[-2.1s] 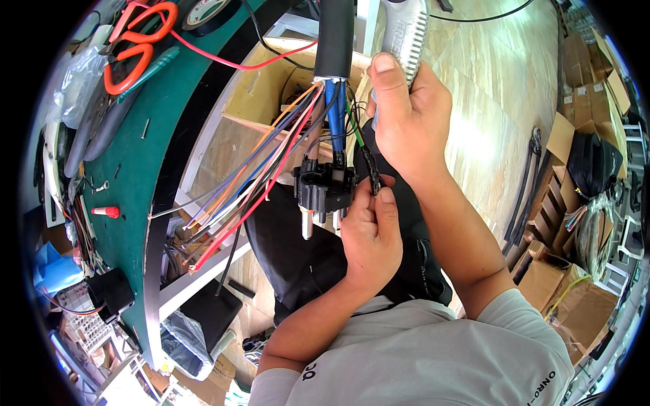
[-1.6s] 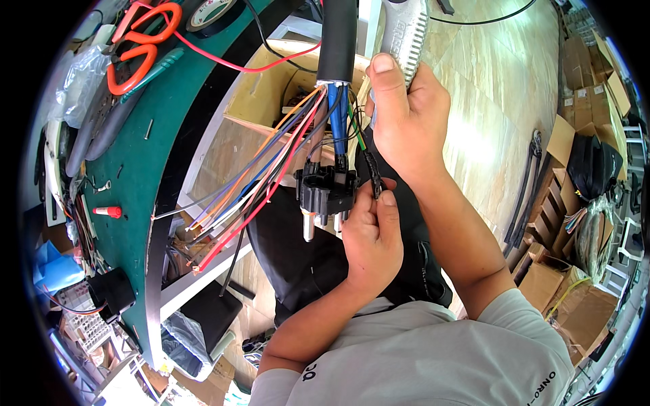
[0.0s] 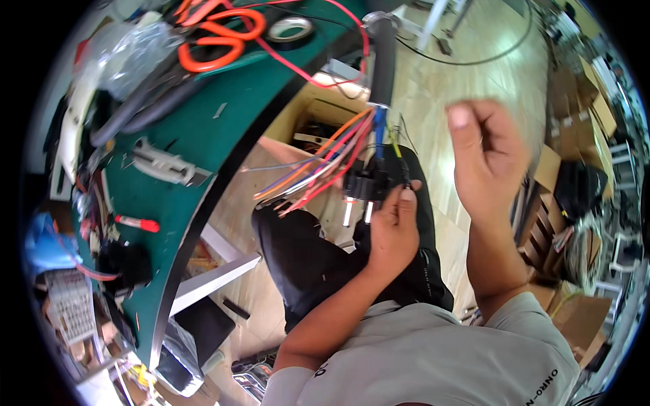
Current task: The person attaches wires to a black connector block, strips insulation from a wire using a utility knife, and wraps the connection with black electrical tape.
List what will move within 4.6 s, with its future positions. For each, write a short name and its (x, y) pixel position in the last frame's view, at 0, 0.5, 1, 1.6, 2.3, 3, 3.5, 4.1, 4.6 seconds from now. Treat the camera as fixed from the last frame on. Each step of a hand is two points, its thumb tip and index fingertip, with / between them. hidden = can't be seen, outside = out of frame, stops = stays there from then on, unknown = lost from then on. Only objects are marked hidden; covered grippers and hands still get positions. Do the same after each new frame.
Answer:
silver utility knife: (166, 163) (166, 163) (166, 163) (166, 163) (166, 163) (166, 163) (166, 163) (141, 160) (470, 77)
green wire with black sleeve and metal pin: (404, 171) (388, 175) (391, 175) (386, 175) (385, 175) (393, 168) (406, 165) (397, 168) (389, 170)
left hand: (396, 192)/(403, 190) (390, 190)/(400, 199) (392, 189)/(393, 203) (388, 189)/(393, 205) (388, 189)/(395, 200) (397, 182)/(401, 191) (405, 186)/(407, 195) (409, 190)/(409, 185) (389, 184)/(406, 187)
right hand: (430, 124)/(430, 124) (404, 190)/(405, 187) (408, 185)/(414, 182) (397, 183)/(400, 186) (411, 179)/(412, 181) outside (207, 245)/(208, 258) (151, 180)/(157, 156) (454, 53)/(436, 57)

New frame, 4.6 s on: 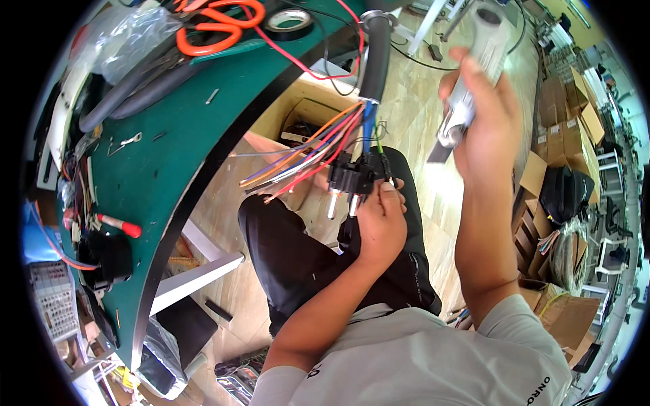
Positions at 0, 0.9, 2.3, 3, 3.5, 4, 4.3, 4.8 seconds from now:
silver utility knife: (473, 79) (423, 105) (421, 88) (426, 101) (424, 93) (431, 98) (425, 98) (420, 90)
left hand: (386, 181)/(401, 186) (379, 184)/(391, 200) (379, 185)/(388, 193) stops
right hand: (462, 55)/(443, 58) (413, 101)/(403, 106) (401, 89)/(397, 92) (407, 105)/(403, 103) (403, 96)/(400, 99) (415, 95)/(407, 97) (405, 103)/(401, 108) (399, 94)/(399, 104)

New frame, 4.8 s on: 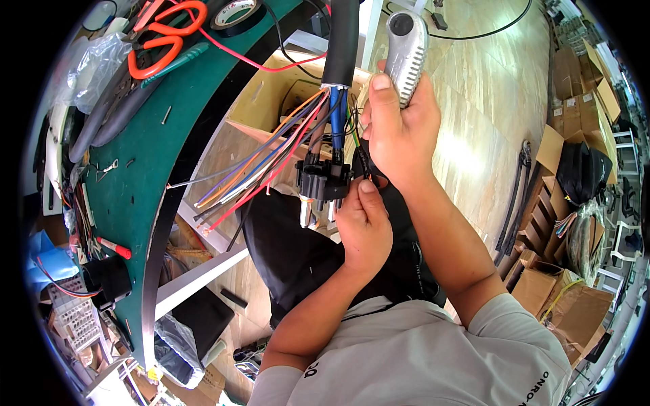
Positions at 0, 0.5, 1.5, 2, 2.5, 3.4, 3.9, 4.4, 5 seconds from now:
silver utility knife: (404, 67) (400, 59) (412, 75) (400, 60) (400, 51) (406, 72) (405, 74) (405, 72) (413, 73)
left hand: (368, 179)/(384, 188) (368, 179)/(383, 188) (365, 180)/(383, 197) (364, 180)/(384, 188) (366, 179)/(381, 185) (367, 179)/(381, 198) (367, 180)/(382, 199) (368, 180)/(380, 195) (363, 180)/(380, 202)
right hand: (376, 75)/(382, 85) (370, 64)/(377, 74) (385, 83)/(386, 86) (373, 65)/(381, 76) (370, 59)/(378, 70) (374, 84)/(384, 91) (378, 85)/(384, 93) (376, 83)/(385, 96) (387, 72)/(386, 77)

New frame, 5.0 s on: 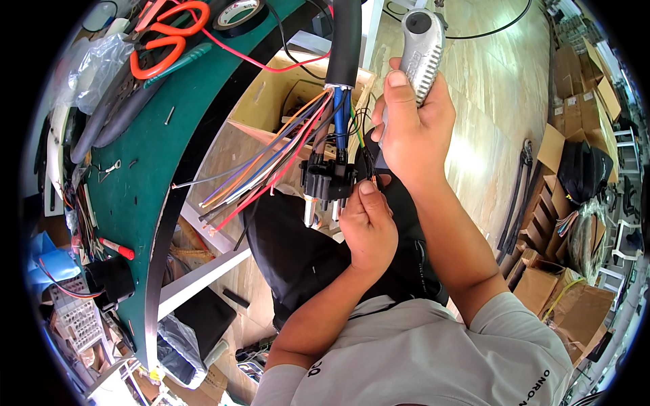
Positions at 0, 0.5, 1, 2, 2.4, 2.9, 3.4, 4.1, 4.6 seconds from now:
silver utility knife: (415, 73) (407, 72) (414, 84) (129, 192) stops
left hand: (366, 180)/(383, 202) (366, 180)/(383, 201) (367, 178)/(386, 197) (374, 179)/(389, 180) (364, 178)/(380, 177) (376, 178)/(369, 163) (373, 180)/(386, 205) (365, 185)/(382, 214) (364, 187)/(379, 216)
right hand: (390, 72)/(389, 77) (378, 82)/(386, 90) (409, 70)/(389, 74) (398, 179)/(399, 175) (386, 180)/(386, 186) (375, 183)/(375, 187) (374, 190)/(372, 194) (374, 185)/(372, 185) (378, 184)/(375, 181)

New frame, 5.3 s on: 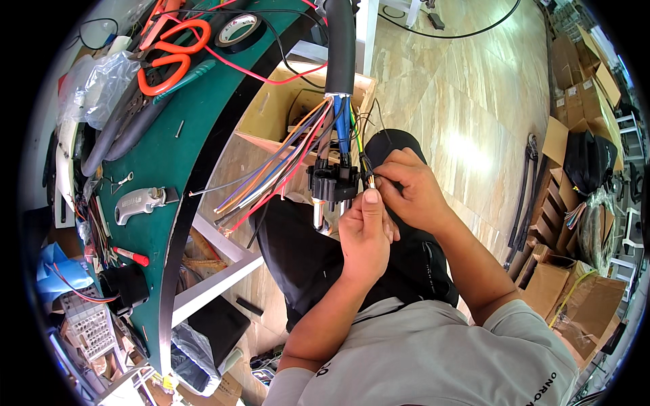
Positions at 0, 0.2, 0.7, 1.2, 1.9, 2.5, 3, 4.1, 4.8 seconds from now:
left hand: (369, 188)/(383, 219) (371, 188)/(383, 218) (369, 187)/(382, 218) (369, 186)/(382, 216) (367, 189)/(379, 219) (366, 189)/(378, 217) (368, 183)/(385, 208) (360, 179)/(372, 211) (373, 180)/(384, 179)
right hand: (382, 182)/(378, 178) (382, 179)/(377, 174) (381, 175)/(377, 170) (375, 173)/(372, 165) (373, 176)/(371, 168) (373, 167)/(371, 158) (367, 183)/(360, 176) (365, 159)/(361, 153) (250, 159)/(237, 146)

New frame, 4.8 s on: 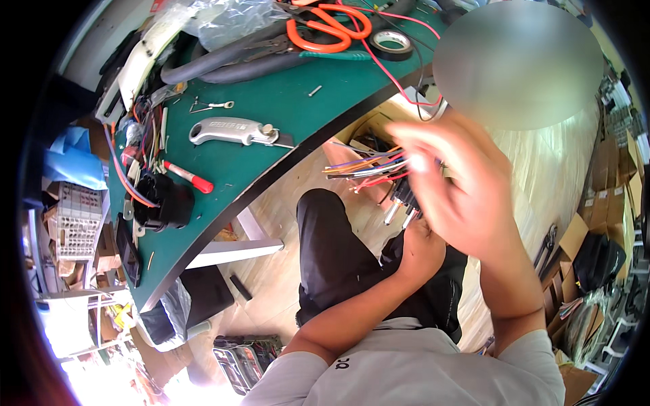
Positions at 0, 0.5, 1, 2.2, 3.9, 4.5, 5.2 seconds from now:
silver utility knife: (238, 132) (219, 118) (508, 144) (491, 139) (495, 145) (492, 145) (502, 161)
right hand: (414, 145)/(416, 131) (231, 134)/(244, 116) (506, 130)/(504, 136) (473, 137)/(487, 138) (478, 141)/(490, 144) (476, 141)/(487, 144) (488, 153)/(499, 154)

